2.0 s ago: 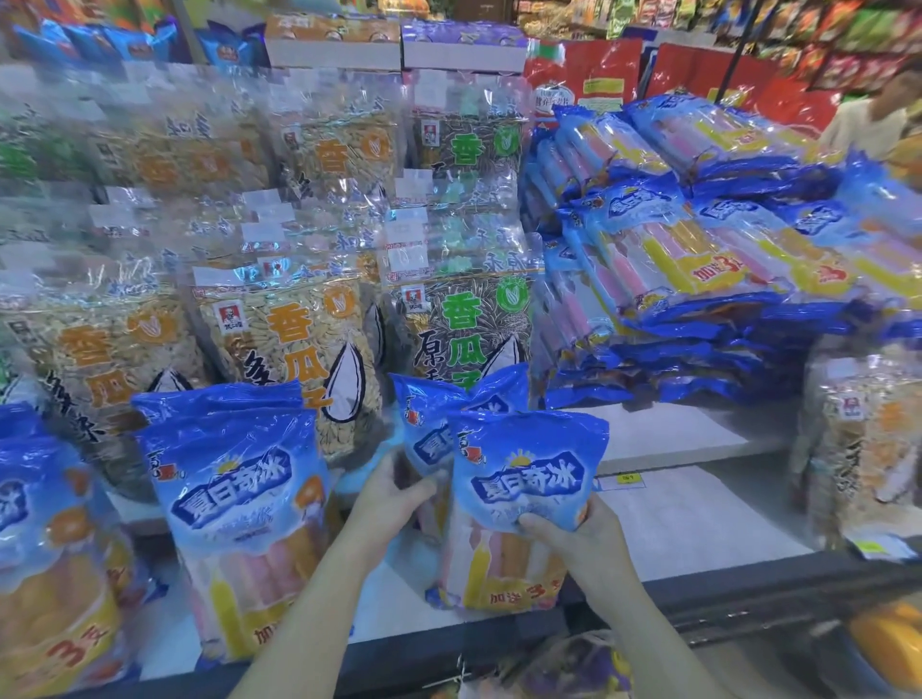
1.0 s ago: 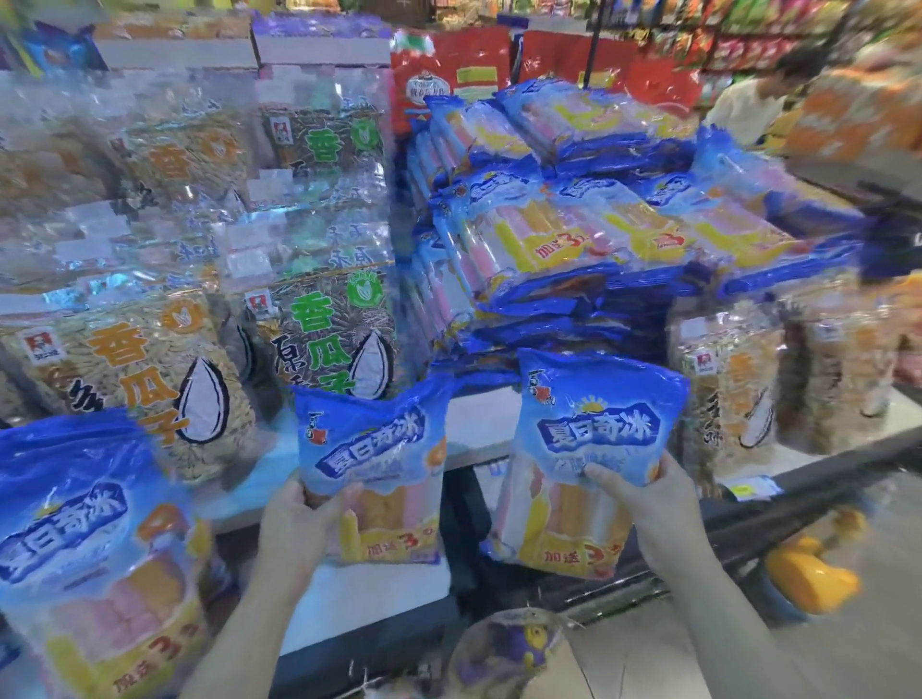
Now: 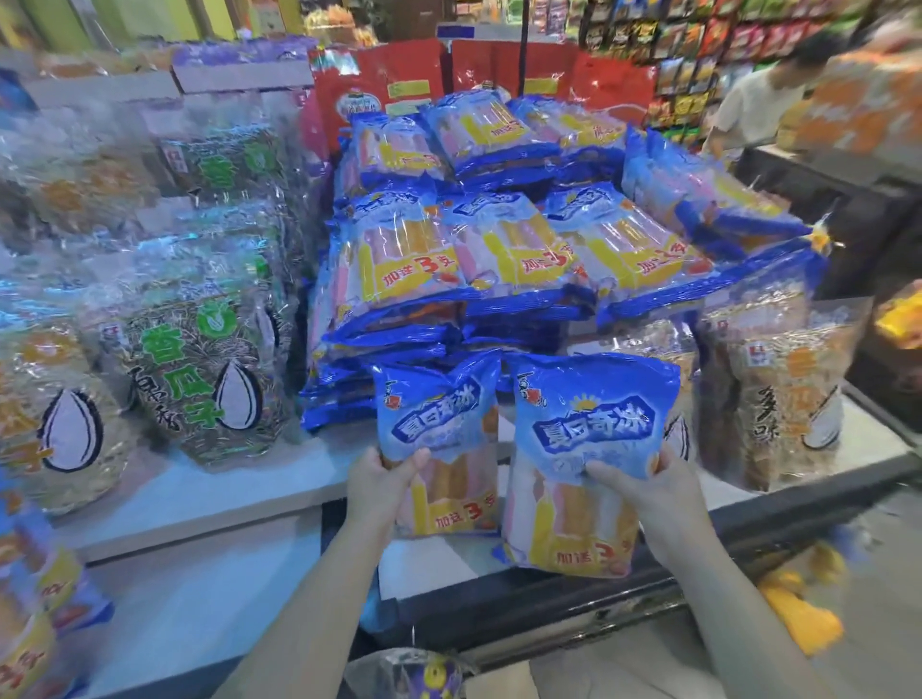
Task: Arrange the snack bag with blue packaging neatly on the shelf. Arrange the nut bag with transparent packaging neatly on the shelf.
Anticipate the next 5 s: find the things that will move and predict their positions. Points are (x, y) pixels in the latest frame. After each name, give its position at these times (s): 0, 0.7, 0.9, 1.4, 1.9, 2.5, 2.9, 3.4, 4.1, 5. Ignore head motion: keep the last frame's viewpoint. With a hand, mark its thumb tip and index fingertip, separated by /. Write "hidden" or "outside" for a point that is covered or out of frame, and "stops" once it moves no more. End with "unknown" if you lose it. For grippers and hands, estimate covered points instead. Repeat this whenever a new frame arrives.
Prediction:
blue ice pop bag: (441, 450) (422, 452) (410, 386) stops
blue ice pop bag: (583, 466) (530, 461) (498, 468) (454, 479) (447, 480) (460, 470) stops
clear sunflower seed bag: (674, 389) (674, 389) (674, 389) (674, 389) (674, 389) (674, 389) (639, 428) (698, 437) (748, 434) (757, 511)
clear sunflower seed bag: (613, 337) (613, 337) (613, 337) (613, 337) (613, 337) (613, 337) (613, 337) (608, 399) (636, 409) (567, 591)
left hand: (426, 453)/(410, 452) (411, 510)/(395, 494) (402, 579)/(379, 546) (404, 597)/(382, 583) (402, 598)/(378, 582) (520, 554)/(512, 568) (569, 428)/(559, 424) (613, 417)/(583, 409) (632, 423)/(605, 408) (534, 623)/(500, 593)
right hand: (584, 472)/(605, 441) (534, 464)/(552, 434) (504, 473)/(518, 440) (466, 487)/(476, 460) (451, 477)/(492, 450) (636, 446)/(656, 431) (663, 428)/(692, 398) (712, 439)/(731, 422) (765, 439)/(771, 413) (809, 519)/(786, 472)

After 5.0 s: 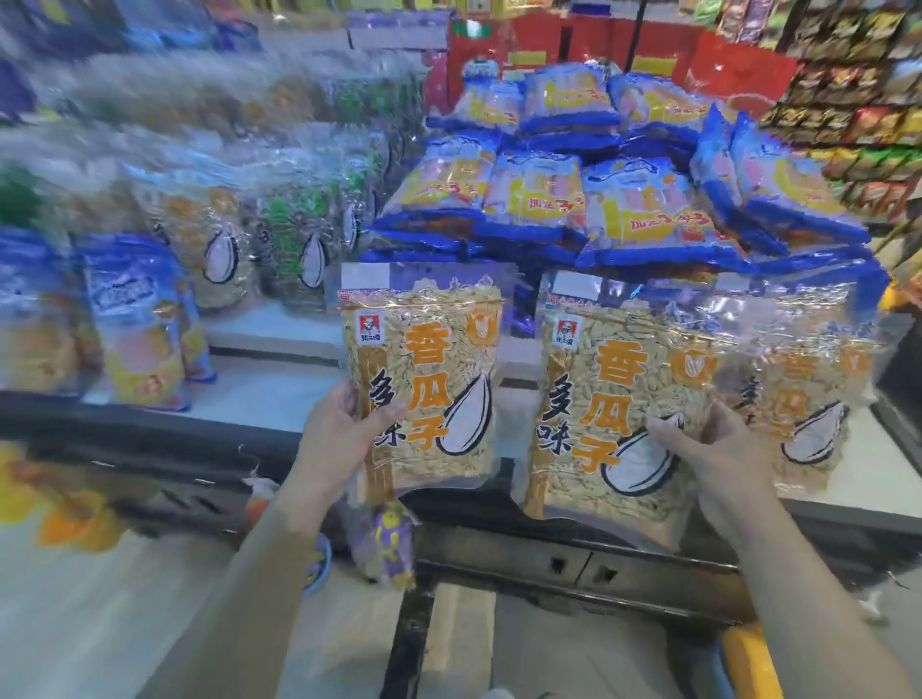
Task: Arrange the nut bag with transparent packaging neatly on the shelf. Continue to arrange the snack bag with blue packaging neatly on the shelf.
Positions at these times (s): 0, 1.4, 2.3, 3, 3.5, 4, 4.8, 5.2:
clear sunflower seed bag: (619, 418) (326, 321) (330, 321) (274, 325) (267, 347) (271, 348) stops
clear sunflower seed bag: (425, 386) (183, 315) (264, 314) (276, 269) stops
left hand: (406, 408)/(392, 383) (165, 327)/(160, 314) (241, 314)/(249, 314) (219, 405)/(227, 401) (217, 409)/(230, 401) (210, 397)/(232, 387) (153, 387)/(158, 374) (116, 342)/(103, 324)
right hand: (647, 424)/(659, 397) (322, 321)/(344, 307) (323, 320)/(347, 311) (276, 333)/(288, 314) (271, 352)/(290, 333) (273, 349)/(301, 337) (236, 334)/(260, 334) (154, 306)/(186, 297)

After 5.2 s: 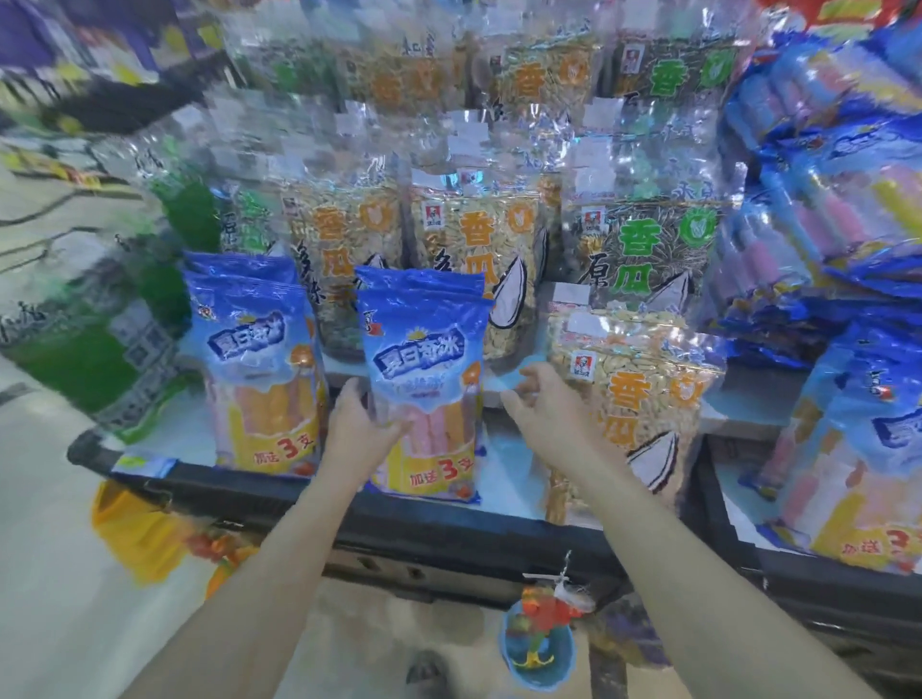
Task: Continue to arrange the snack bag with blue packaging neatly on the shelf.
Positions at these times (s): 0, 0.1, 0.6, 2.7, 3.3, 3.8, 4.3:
blue ice pop bag: (428, 392) (422, 394) (396, 394) (712, 530) outside outside outside
blue ice pop bag: (422, 281) (422, 281) (432, 292) outside outside outside outside
left hand: (414, 424)/(373, 391) (416, 414)/(380, 389) (390, 414)/(382, 392) (692, 539)/(657, 471) outside outside outside
right hand: (505, 387)/(522, 365) (492, 375)/(514, 356) (459, 372)/(486, 358) outside unknown

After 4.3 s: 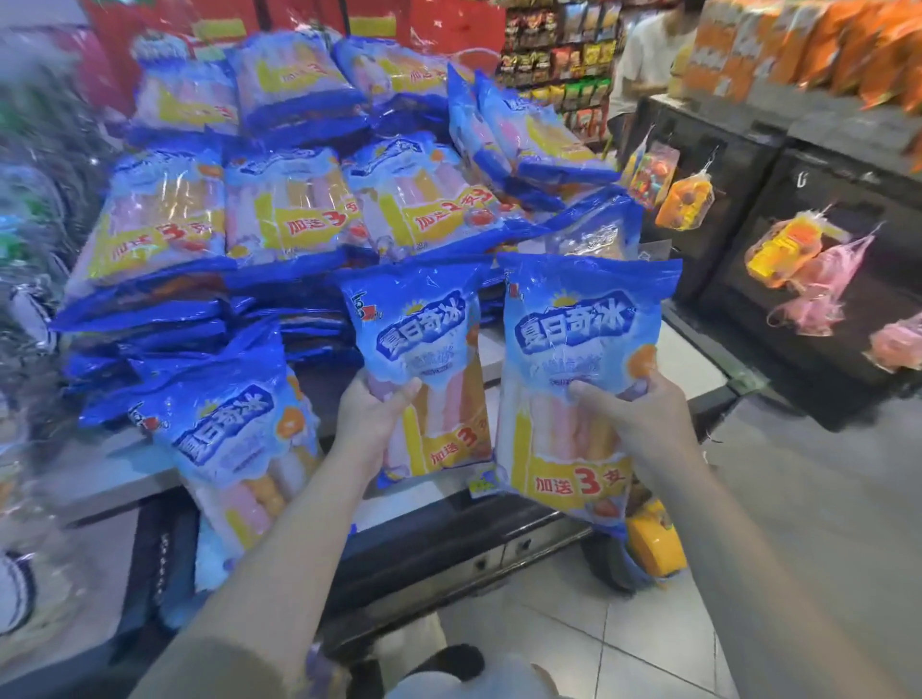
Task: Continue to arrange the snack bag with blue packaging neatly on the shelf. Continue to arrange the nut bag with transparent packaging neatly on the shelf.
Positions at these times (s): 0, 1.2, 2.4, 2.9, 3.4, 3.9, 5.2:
blue ice pop bag: (425, 372) (430, 366) (418, 305) hidden hidden hidden hidden
blue ice pop bag: (579, 389) (567, 359) (435, 398) (429, 398) (443, 384) stops
clear sunflower seed bag: (617, 324) (617, 324) (617, 324) (617, 324) (617, 324) (605, 353) (692, 349)
clear sunflower seed bag: (567, 274) (567, 274) (567, 274) (567, 274) (567, 274) (567, 274) (590, 337)
left hand: (421, 382)/(402, 363) (420, 395)/(377, 379) (430, 501)/(375, 461) (432, 500)/(378, 465) (456, 472)/(429, 489) (534, 311)/(513, 312) (591, 328)/(572, 316)
right hand: (578, 390)/(608, 399) (561, 360)/(580, 357) (437, 396)/(443, 385) (445, 392)/(471, 368) (575, 352)/(596, 342) (618, 323)/(650, 295) (720, 318)/(717, 301)

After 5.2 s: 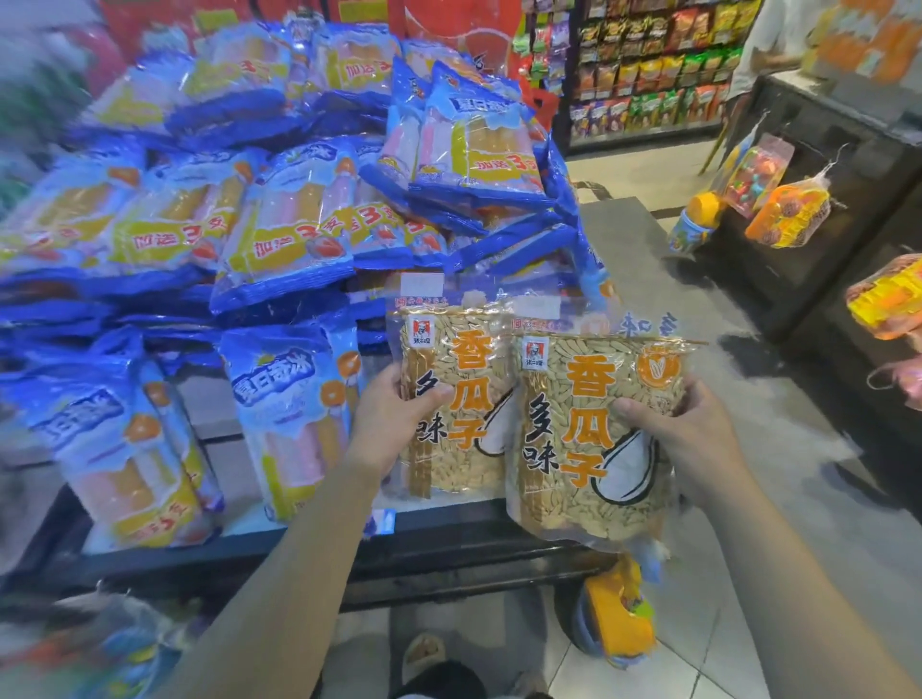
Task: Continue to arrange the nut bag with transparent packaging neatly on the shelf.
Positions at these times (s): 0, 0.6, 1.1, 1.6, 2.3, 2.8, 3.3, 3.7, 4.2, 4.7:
clear sunflower seed bag: (594, 432) (381, 519) outside outside outside outside outside outside outside outside
clear sunflower seed bag: (458, 396) (111, 578) outside outside outside outside outside outside outside outside
left hand: (453, 388)/(436, 370) (86, 579)/(68, 557) outside outside unknown
right hand: (610, 409)/(641, 379) (382, 501)/(419, 440) outside/(28, 670) outside outside outside outside outside outside outside

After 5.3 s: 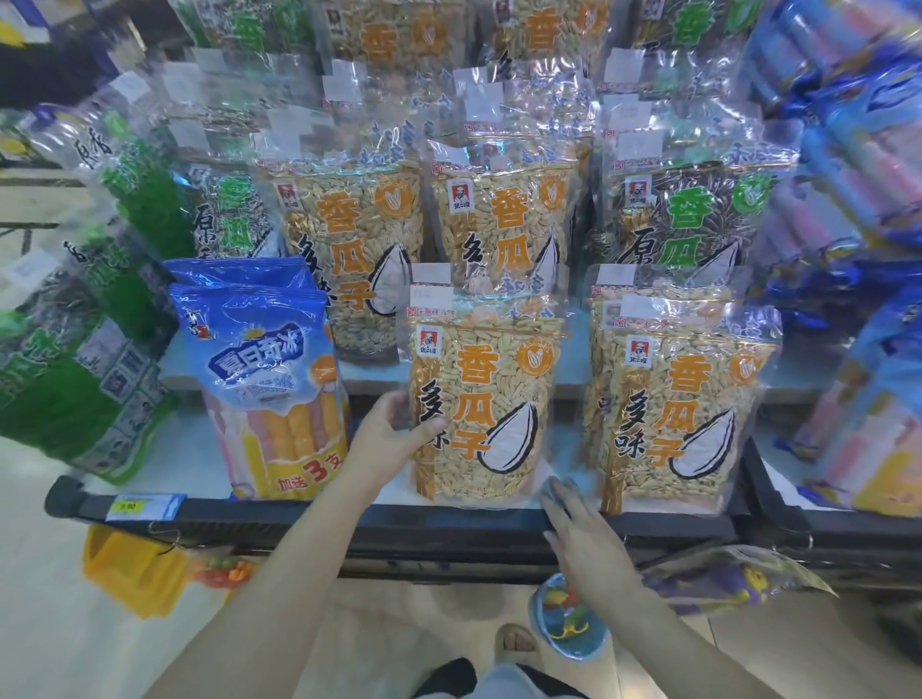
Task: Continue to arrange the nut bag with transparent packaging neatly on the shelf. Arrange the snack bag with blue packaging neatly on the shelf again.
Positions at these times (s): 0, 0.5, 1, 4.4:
blue ice pop bag: (269, 393) (269, 393) (272, 400) outside
blue ice pop bag: (242, 271) (242, 271) (242, 271) outside
left hand: (446, 418)/(418, 397) (386, 434)/(367, 417) (257, 415)/(209, 406) outside
right hand: (556, 564)/(553, 515) (550, 549)/(545, 496) (445, 470)/(462, 472) outside

